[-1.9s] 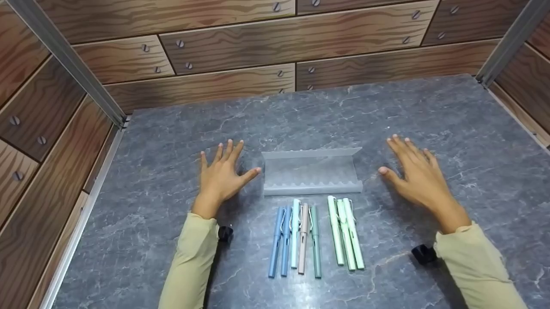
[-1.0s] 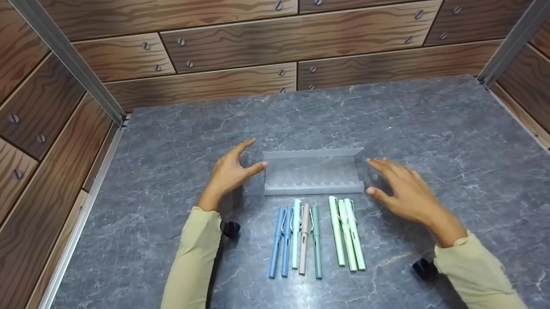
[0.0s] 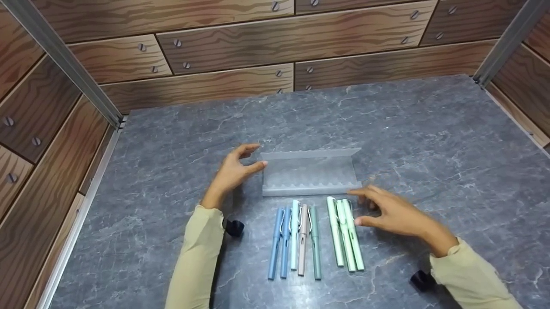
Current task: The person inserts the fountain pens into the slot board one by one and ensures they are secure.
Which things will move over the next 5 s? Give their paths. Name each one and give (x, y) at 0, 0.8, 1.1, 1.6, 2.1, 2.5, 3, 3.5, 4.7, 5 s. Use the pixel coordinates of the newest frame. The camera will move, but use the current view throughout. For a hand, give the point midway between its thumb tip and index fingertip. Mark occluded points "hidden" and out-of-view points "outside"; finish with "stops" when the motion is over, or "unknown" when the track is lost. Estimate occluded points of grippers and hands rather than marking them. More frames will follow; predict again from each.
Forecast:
light green fountain pen: (352, 234) (352, 234) (352, 234) (352, 234) (353, 234) (353, 234) (354, 231) (355, 223) (362, 212) (364, 202)
right hand: (355, 209) (353, 214) (352, 212) (353, 213) (354, 214) (354, 213) (356, 213) (357, 204) (368, 192) (373, 184)

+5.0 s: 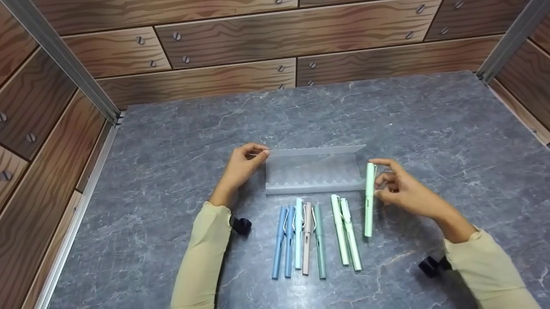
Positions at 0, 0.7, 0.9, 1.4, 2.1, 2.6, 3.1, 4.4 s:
light green fountain pen: (370, 200) (372, 177) (372, 171) (369, 157) (366, 148) (360, 153) stops
right hand: (378, 182) (382, 161) (381, 155) (378, 142) (376, 135) (368, 139) stops

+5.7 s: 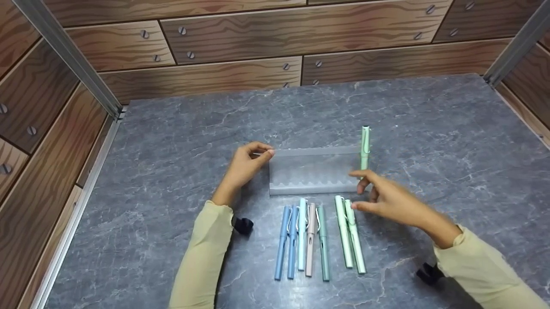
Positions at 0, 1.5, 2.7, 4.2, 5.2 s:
light green fountain pen: (355, 236) (355, 236) (360, 233) (369, 187) (364, 161)
right hand: (354, 193) (351, 214) (358, 210) (370, 167) (369, 145)

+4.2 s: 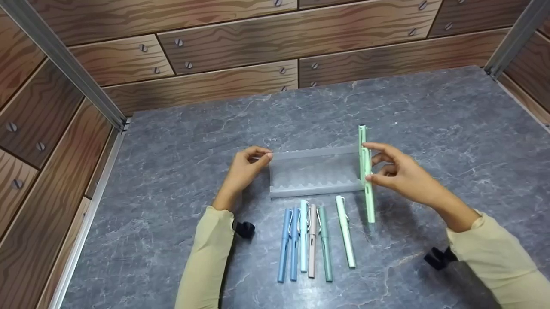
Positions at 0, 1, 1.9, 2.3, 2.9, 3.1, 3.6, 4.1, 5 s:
light green fountain pen: (368, 185) (362, 160) (356, 152) (355, 153) stops
right hand: (368, 165) (366, 144) (363, 138) (361, 141) (358, 147) (358, 148) (356, 148) stops

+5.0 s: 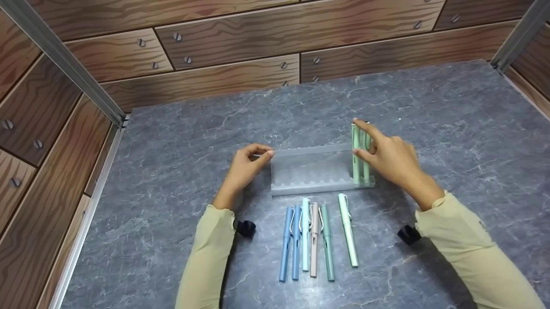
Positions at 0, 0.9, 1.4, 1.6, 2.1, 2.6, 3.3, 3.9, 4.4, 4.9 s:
light green fountain pen: (348, 229) (348, 229) (348, 229) (348, 229) (348, 229) (348, 229) (348, 230) (350, 229) (355, 226) (361, 220)
right hand: (359, 140) (357, 164) (355, 185) (353, 195) (351, 208) (351, 211) (350, 210) (352, 210) (358, 207) (361, 201)

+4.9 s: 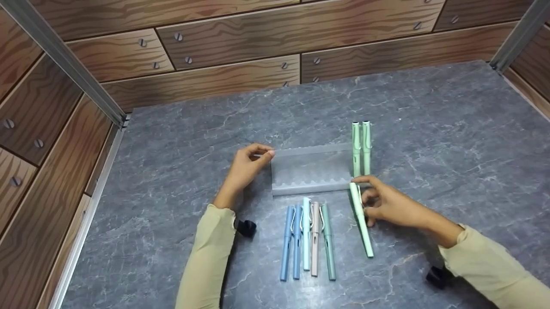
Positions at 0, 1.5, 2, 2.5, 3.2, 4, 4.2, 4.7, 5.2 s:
light green fountain pen: (362, 220) (366, 196) (365, 182) (361, 166) (356, 151) (348, 154) stops
right hand: (362, 200) (374, 178) (374, 164) (371, 152) (365, 138) (355, 143) stops

